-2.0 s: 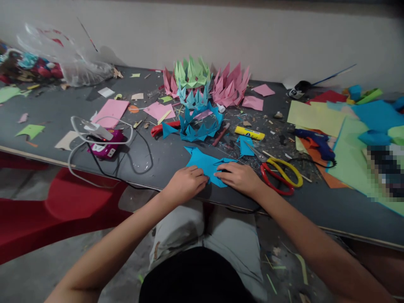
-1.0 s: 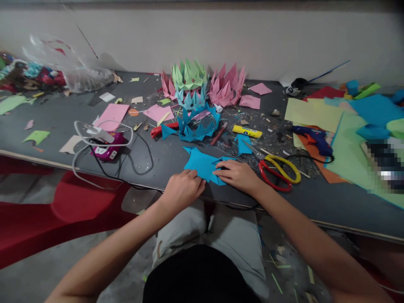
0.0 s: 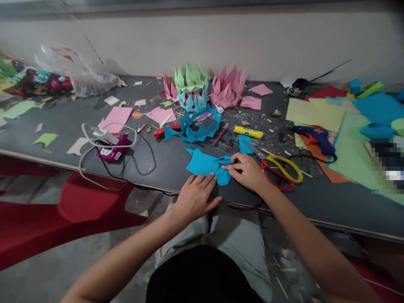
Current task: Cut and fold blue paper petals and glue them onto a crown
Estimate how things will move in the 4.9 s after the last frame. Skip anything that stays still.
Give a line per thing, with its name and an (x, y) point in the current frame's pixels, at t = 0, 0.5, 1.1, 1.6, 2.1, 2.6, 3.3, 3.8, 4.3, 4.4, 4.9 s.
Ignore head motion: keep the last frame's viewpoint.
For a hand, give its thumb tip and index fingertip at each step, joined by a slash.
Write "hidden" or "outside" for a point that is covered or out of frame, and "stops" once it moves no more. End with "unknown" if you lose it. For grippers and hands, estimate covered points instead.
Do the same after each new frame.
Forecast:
left hand: (220, 198)/(216, 179) (223, 204)/(219, 180) (218, 207)/(219, 182) (218, 208)/(220, 184) (216, 207)/(220, 186) (217, 205)/(220, 184) (216, 180)/(219, 175) (214, 178)/(216, 181) (212, 181)/(215, 182) (211, 182)/(213, 184) (218, 194)/(219, 181)
right hand: (228, 166)/(223, 168) (225, 171)/(223, 164) (225, 170)/(223, 164) (225, 170)/(223, 164) (225, 170)/(223, 163) (226, 187)/(224, 183) (222, 182)/(220, 181) (220, 174)/(221, 177) stops

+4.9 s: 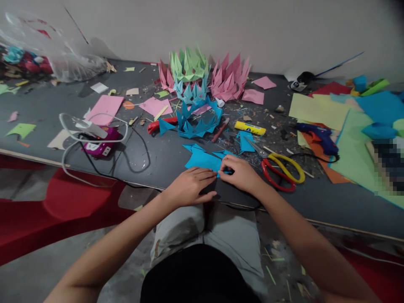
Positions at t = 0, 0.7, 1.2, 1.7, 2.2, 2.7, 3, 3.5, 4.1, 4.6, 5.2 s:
blue folded paper petal: (218, 173) (221, 173) (222, 171) (221, 170) (221, 171) (231, 167) (222, 173) (219, 175) (218, 177) (222, 178) (222, 177)
left hand: (217, 194)/(218, 180) (220, 197)/(218, 179) (216, 194)/(217, 178) (212, 182)/(210, 181) (221, 169)/(229, 161) (232, 172)/(228, 166) (219, 172)/(220, 172) (211, 174)/(214, 174) (210, 177)/(212, 177) (219, 191)/(217, 180) (220, 196)/(221, 179)
right hand: (221, 171)/(222, 174) (220, 173)/(222, 173) (230, 172)/(230, 172) (230, 172)/(229, 171) (229, 171)/(230, 167) (233, 165)/(231, 161) (226, 171)/(220, 167) (222, 173)/(215, 172) (225, 175)/(217, 177) (224, 175)/(216, 176) (226, 173)/(221, 175)

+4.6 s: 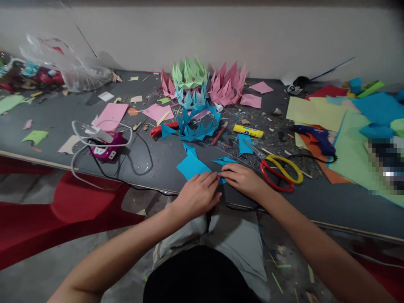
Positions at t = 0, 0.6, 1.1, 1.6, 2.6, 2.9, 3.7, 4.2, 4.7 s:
blue folded paper petal: (222, 179) (222, 178) (222, 174) (221, 175) (219, 175) (221, 174) (222, 175) (223, 174) (223, 169)
left hand: (219, 192)/(217, 181) (220, 197)/(221, 180) (222, 185)/(218, 181) (218, 183)/(219, 179) (212, 187)/(211, 187) (216, 193)/(217, 183) (216, 190)/(217, 183) (192, 167)/(187, 152) (180, 158)/(178, 157)
right hand: (223, 176)/(216, 178) (225, 174)/(221, 176) (225, 186)/(220, 182) (224, 182)/(222, 183) (223, 176)/(226, 179) (223, 176)/(226, 179) (227, 177)/(229, 178) (225, 177)/(221, 170) (228, 175)/(224, 166)

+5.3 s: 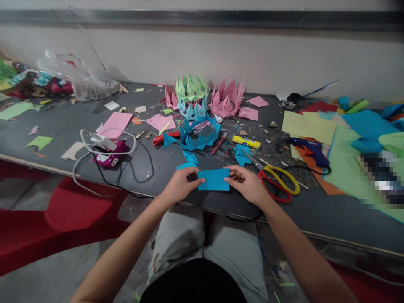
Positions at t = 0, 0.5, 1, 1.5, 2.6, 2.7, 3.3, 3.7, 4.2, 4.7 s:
blue paper rectangle: (213, 179) (217, 186) (218, 186) (218, 187) (219, 186) (219, 187) (219, 187) (217, 187) (218, 187) (222, 203)
blue paper rectangle: (186, 167) (186, 167) (186, 167) (186, 167) (186, 167) (186, 167) (186, 167) (186, 167) (194, 174) (197, 192)
left hand: (205, 179)/(199, 182) (202, 182)/(210, 183) (203, 189)/(210, 187) (202, 189)/(208, 188) (203, 190)/(210, 190) (203, 191)/(209, 190) (206, 193)/(214, 188) (214, 204)/(217, 186) (206, 204)/(209, 188) (206, 205)/(210, 204)
right hand: (225, 178)/(222, 171) (234, 182)/(225, 186) (232, 186)/(223, 187) (232, 187)/(223, 187) (233, 185)/(224, 188) (233, 184)/(224, 187) (231, 185)/(225, 188) (224, 189)/(219, 183) (231, 187)/(227, 180) (229, 210)/(227, 197)

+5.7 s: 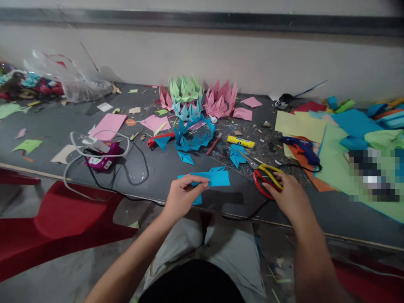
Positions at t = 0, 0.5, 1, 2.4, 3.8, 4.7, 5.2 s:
blue paper rectangle: (211, 178) (203, 173) (200, 172) (201, 174) (215, 183) (216, 184) (218, 177)
red and yellow scissors: (265, 175) (264, 188) (231, 216) hidden (274, 175) stops
left hand: (209, 184)/(208, 182) (202, 179)/(200, 176) (196, 179)/(196, 172) (197, 179)/(196, 168) (214, 184)/(216, 184) (211, 184)/(212, 185) (203, 174)/(204, 175)
right hand: (263, 179)/(269, 174) (250, 202)/(254, 183) (229, 212)/(214, 220) unknown

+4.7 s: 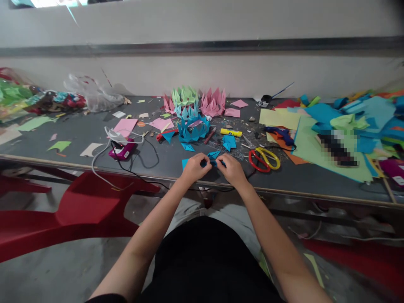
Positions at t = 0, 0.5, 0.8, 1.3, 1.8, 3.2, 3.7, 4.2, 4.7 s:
blue paper rectangle: (213, 162) (214, 158) (213, 160) (209, 157) (216, 166) (213, 175) stops
left hand: (208, 163)/(209, 164) (202, 156)/(203, 158) (210, 158)/(207, 161) (210, 156)/(206, 159) (215, 161)/(212, 166) (209, 165)/(208, 163) (208, 168)/(211, 167) (209, 171)/(213, 170) (209, 172)/(212, 170)
right hand: (217, 161)/(216, 164) (223, 155)/(221, 158) (221, 156)/(219, 159) (213, 160)/(210, 154) (214, 168)/(214, 159) (217, 168)/(213, 165) stops

